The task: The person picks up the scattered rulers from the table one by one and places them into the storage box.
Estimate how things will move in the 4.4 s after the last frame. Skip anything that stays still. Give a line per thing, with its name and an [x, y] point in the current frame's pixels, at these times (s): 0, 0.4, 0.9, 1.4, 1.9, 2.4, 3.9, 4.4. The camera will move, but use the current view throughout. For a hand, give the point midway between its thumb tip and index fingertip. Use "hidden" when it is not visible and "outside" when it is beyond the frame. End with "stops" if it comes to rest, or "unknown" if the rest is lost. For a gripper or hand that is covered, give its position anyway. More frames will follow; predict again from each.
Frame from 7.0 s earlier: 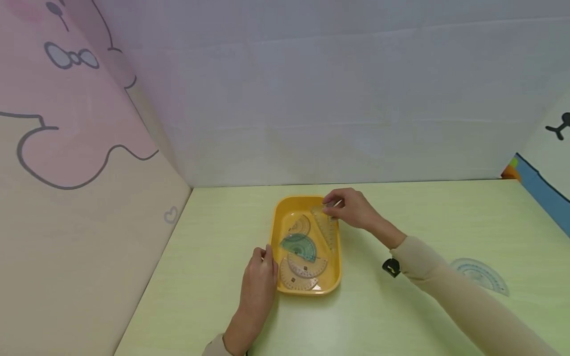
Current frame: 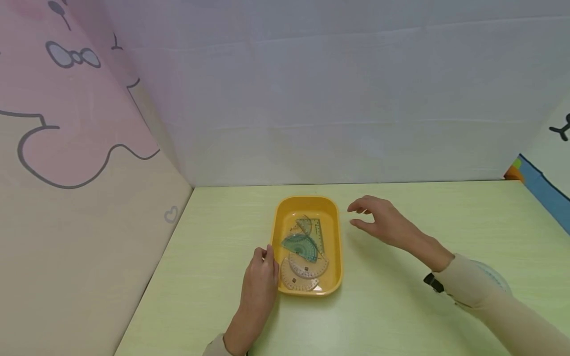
large frosted clear protractor: [493, 274] [493, 274] [493, 274] [493, 274] [493, 274] [493, 274] [493, 274] [477, 274]
right hand: [350, 219] [358, 222] [372, 225] [386, 231] [399, 236] [416, 242] [454, 259] [467, 267]

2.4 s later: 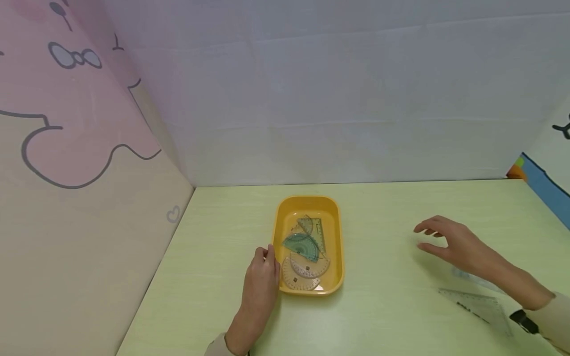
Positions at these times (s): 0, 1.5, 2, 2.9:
large frosted clear protractor: [476, 280] [476, 280] [478, 272] [500, 287]
right hand: [418, 242] [456, 258] [469, 266] [474, 268]

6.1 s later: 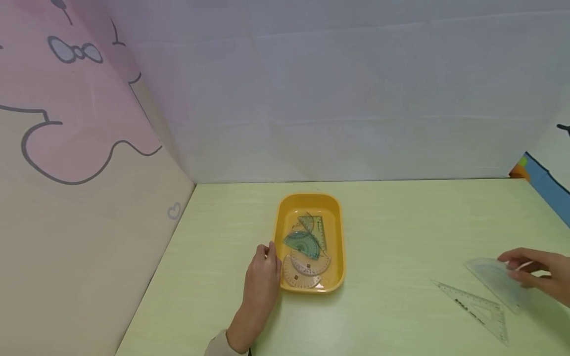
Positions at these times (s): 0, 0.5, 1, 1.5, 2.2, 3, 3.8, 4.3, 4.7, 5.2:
large frosted clear protractor: hidden [486, 272] [474, 265] [463, 258] [443, 249] [420, 245] [394, 241] [381, 241] [369, 242] [354, 242]

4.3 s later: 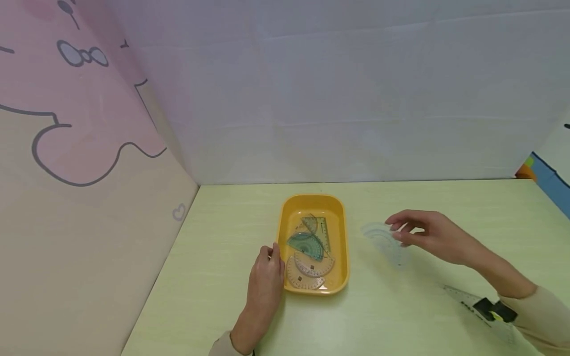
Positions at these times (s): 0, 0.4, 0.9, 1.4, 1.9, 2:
large frosted clear protractor: [385, 242] [373, 243] [357, 243] [345, 243] [330, 246] [327, 247]
right hand: [390, 232] [374, 233] [361, 232] [347, 234] [332, 238] [330, 239]

